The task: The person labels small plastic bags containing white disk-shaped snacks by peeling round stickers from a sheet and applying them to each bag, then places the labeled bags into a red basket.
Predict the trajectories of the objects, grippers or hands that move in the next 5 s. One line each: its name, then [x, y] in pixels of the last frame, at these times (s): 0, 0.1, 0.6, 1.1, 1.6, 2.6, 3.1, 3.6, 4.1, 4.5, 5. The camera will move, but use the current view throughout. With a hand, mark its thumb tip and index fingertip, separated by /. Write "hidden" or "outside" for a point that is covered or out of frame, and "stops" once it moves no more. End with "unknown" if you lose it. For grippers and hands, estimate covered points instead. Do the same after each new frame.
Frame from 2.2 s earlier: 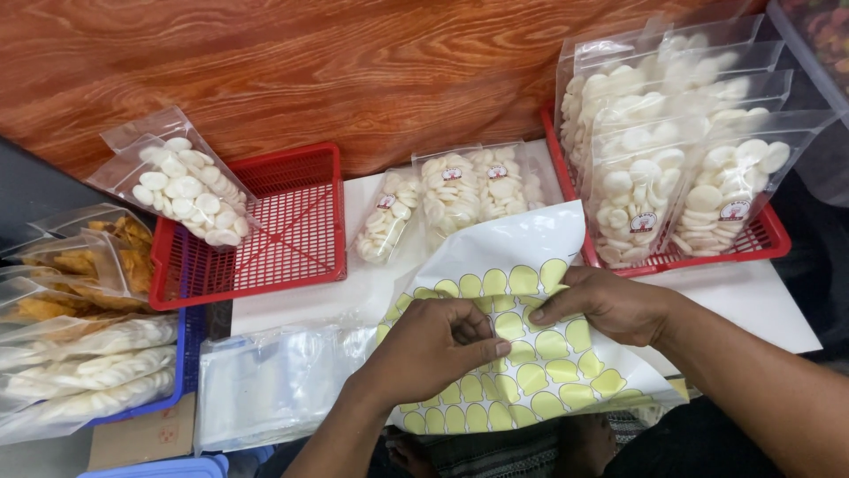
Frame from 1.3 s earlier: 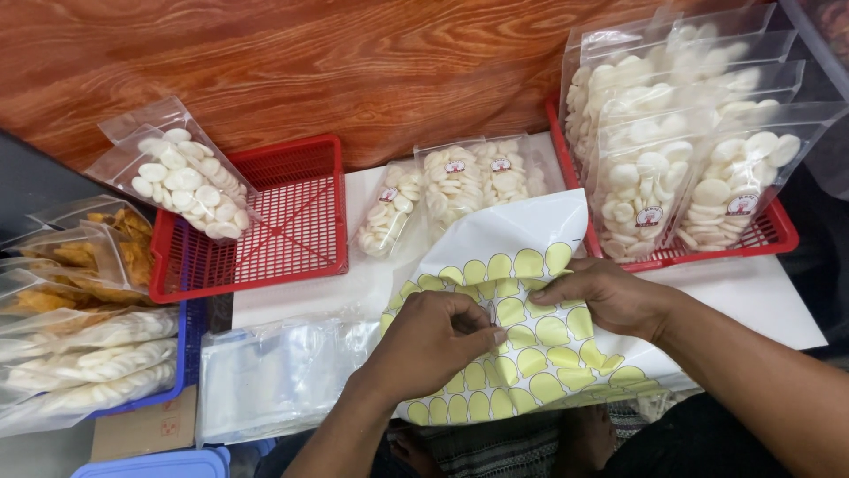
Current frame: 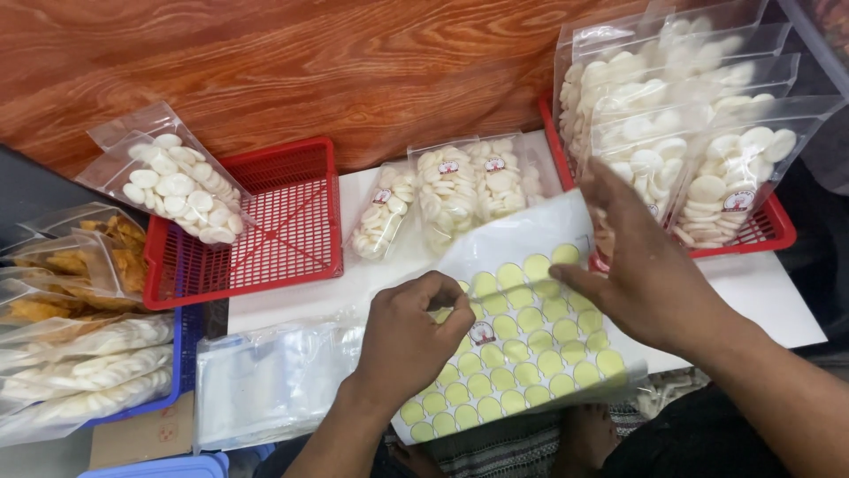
yellow and white sticker sheet: [511, 329] [505, 375] stops
clear bag of white disk snacks: [175, 186] [175, 186] [175, 186] [175, 186] [175, 186] [204, 208] [383, 216] [473, 252] [466, 249] stops
round red and white logo sticker: hidden [479, 288] [480, 265] [481, 264] [327, 219] [214, 207] [477, 209] [487, 277] [484, 268] [483, 267] [485, 259]
round red and white logo sticker: [482, 332] [491, 364] stops
left hand: [463, 305]/[461, 299] [474, 307]/[472, 304] [474, 280]/[474, 278] [497, 284]/[476, 273] [256, 228]/[250, 226] [124, 231]/[130, 254] [399, 234]/[376, 242] [451, 245]/[482, 242] [447, 249]/[476, 242] [444, 252]/[454, 234] [483, 264]/[469, 230]
right hand: [553, 277]/[593, 158] [561, 250]/[581, 170] [484, 271]/[484, 272] [481, 266]/[485, 273] [330, 223]/[331, 220] [216, 206]/[218, 199] [489, 208]/[479, 207] [493, 272]/[492, 284] [490, 264]/[492, 274] stops

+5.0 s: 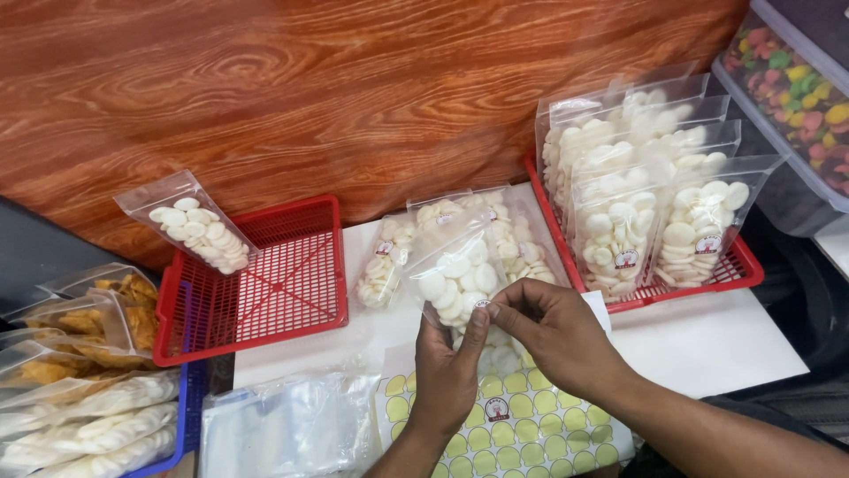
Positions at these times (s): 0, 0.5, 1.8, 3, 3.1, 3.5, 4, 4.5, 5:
yellow and white sticker sheet: [512, 413] [512, 413] [512, 413] [512, 413] [512, 413] [512, 413] [527, 441] [489, 383] [474, 382]
clear bag of white disk snacks: [464, 292] [467, 292] [471, 302] [425, 278] [430, 278] [486, 235] [502, 216] stops
round red and white logo sticker: [483, 307] [484, 308] [484, 308] [437, 284] [441, 283] [483, 216] [502, 193] stops
round red and white logo sticker: [496, 409] [496, 409] [496, 409] [496, 409] [496, 409] [496, 409] [512, 461] [477, 385] [469, 399]
left hand: [482, 312]/[467, 280] [484, 311]/[468, 279] [473, 301]/[466, 286] [425, 282]/[428, 279] [427, 279]/[437, 269] [529, 380]/[482, 333] [503, 431]/[499, 414] [434, 332]/[430, 304] [426, 354]/[425, 341]
right hand: [488, 307]/[491, 321] [486, 314]/[493, 321] [479, 319]/[502, 256] [474, 321]/[475, 320] [470, 325]/[479, 326] [521, 247]/[517, 257] [512, 272]/[509, 260] [497, 349]/[494, 340] [490, 338]/[498, 306]

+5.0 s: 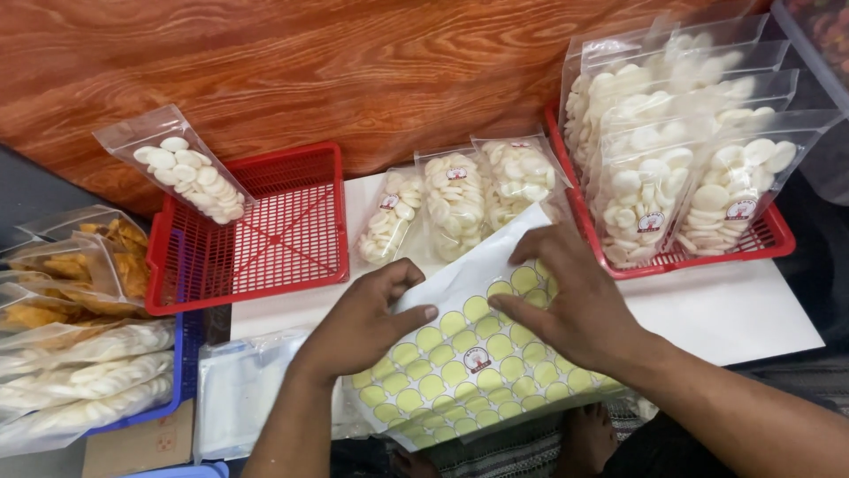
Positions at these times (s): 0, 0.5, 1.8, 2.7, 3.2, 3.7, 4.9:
yellow and white sticker sheet: [488, 343] [498, 324] [517, 336] [516, 349] [507, 330] [508, 325] [531, 436]
round red and white logo sticker: [478, 360] [458, 314] [482, 303] [483, 311] [471, 310] [483, 299] [488, 285]
left hand: [434, 312]/[433, 299] [438, 268]/[403, 235] [494, 332]/[485, 317] [483, 320]/[484, 324] [465, 324]/[465, 333] [463, 302]/[469, 310] [493, 297]/[487, 279]
right hand: [503, 299]/[514, 265] [545, 320]/[528, 287] [545, 331]/[506, 300] [537, 344]/[503, 316] [533, 321]/[507, 293] [550, 291]/[575, 209] [495, 291]/[492, 286]

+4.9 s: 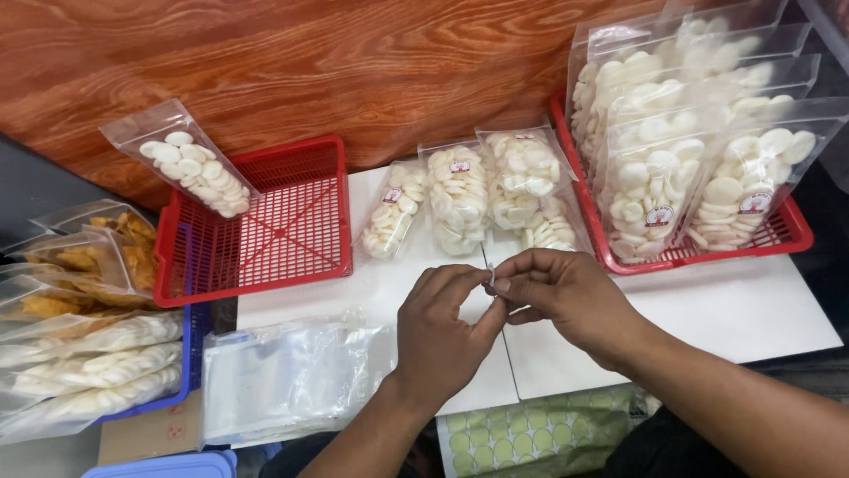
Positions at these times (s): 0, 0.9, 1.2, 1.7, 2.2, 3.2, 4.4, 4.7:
clear bag of white disk snacks: [186, 162] [186, 162] [186, 162] [199, 173] [370, 224] [483, 288] stops
round red and white logo sticker: [490, 280] [298, 215] [224, 190] [199, 158] [420, 195] [501, 302] stops
left hand: [496, 292]/[490, 274] [276, 228]/[274, 219] [227, 241]/[214, 233] [210, 238]/[159, 239] [398, 275]/[389, 229] [526, 324]/[507, 288] [526, 321]/[504, 284] [529, 322]/[511, 288]
right hand: [498, 286]/[495, 281] [301, 215]/[304, 208] [224, 189]/[223, 180] [204, 158]/[208, 147] [439, 196]/[436, 192] [506, 301]/[507, 306] [506, 298]/[509, 303] [505, 301]/[510, 300]

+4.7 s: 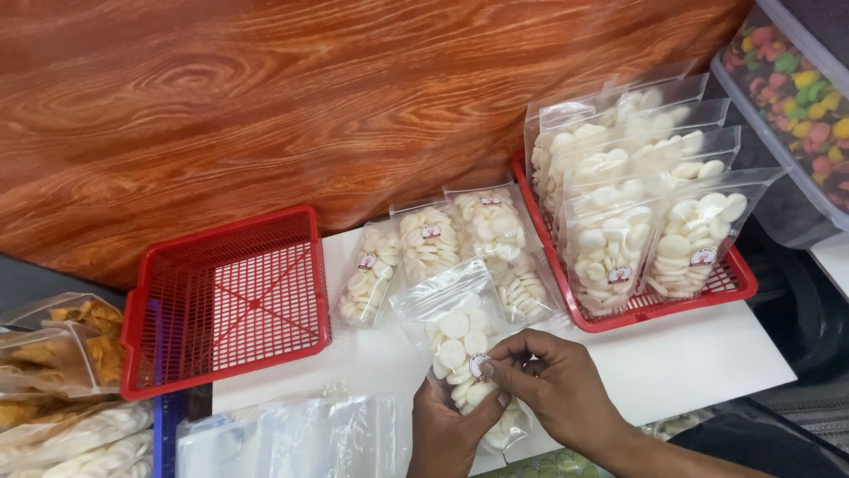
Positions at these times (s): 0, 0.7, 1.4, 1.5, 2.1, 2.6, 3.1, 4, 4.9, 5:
clear bag of white disk snacks: [464, 353] [469, 360] [468, 360] [468, 363] [470, 366] [474, 367] [467, 364] [467, 365] [420, 330] [426, 322]
round red and white logo sticker: [480, 366] [477, 363] [476, 362] [477, 369] [480, 373] [486, 380] [478, 374] [476, 375] [436, 344] [441, 338]
left hand: [509, 389]/[489, 352] [473, 371]/[459, 334] [476, 368]/[469, 346] [474, 374]/[462, 340] [455, 379]/[461, 340] [456, 373]/[470, 345] [431, 364]/[468, 349] [455, 366]/[467, 349] [447, 356]/[415, 324] [470, 360]/[447, 334]
right hand: [484, 369]/[489, 367] [497, 342]/[494, 317] [485, 365]/[491, 314] [488, 364]/[488, 315] [496, 350]/[486, 317] [488, 360]/[485, 322] [486, 368]/[481, 321] [480, 372]/[483, 333] [471, 378]/[468, 352] [477, 367]/[476, 344]

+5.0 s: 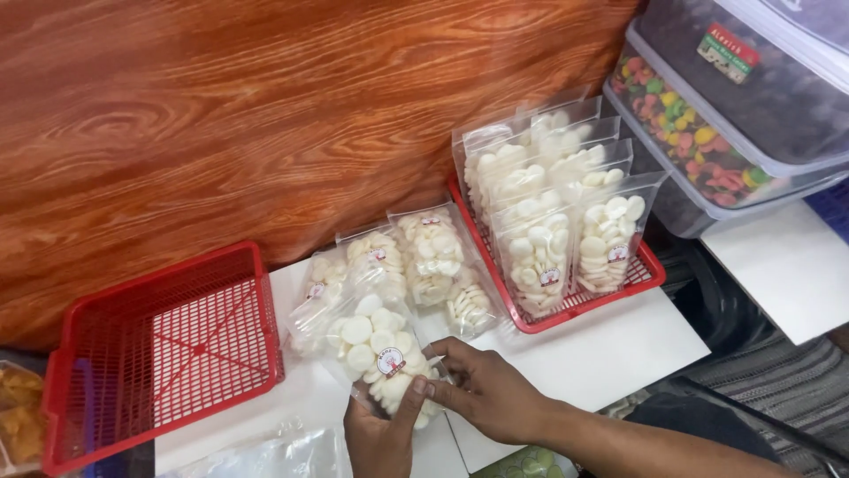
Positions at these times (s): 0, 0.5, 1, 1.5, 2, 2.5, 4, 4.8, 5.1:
clear bag of white disk snacks: [371, 348] [404, 344] [396, 329] [399, 324] [393, 342] [400, 386] [563, 251] [577, 246] [586, 243]
round red and white logo sticker: [390, 361] [419, 359] [405, 340] [408, 334] [404, 353] [406, 394] [576, 273] [587, 264] [597, 260]
left hand: [420, 380]/[397, 358] [419, 380]/[412, 361] [418, 375]/[407, 356] [427, 380]/[419, 357] [424, 383]/[396, 348] [377, 366]/[340, 359] [547, 246]/[519, 214] [548, 265]/[516, 230] [530, 283]/[513, 245]
right hand: [425, 386]/[423, 363] [434, 405]/[426, 356] [422, 377]/[427, 343] [441, 342]/[433, 344] [440, 350]/[437, 350] [440, 377]/[434, 378] [579, 277]/[562, 239] [584, 272]/[569, 233] [595, 269]/[579, 231]

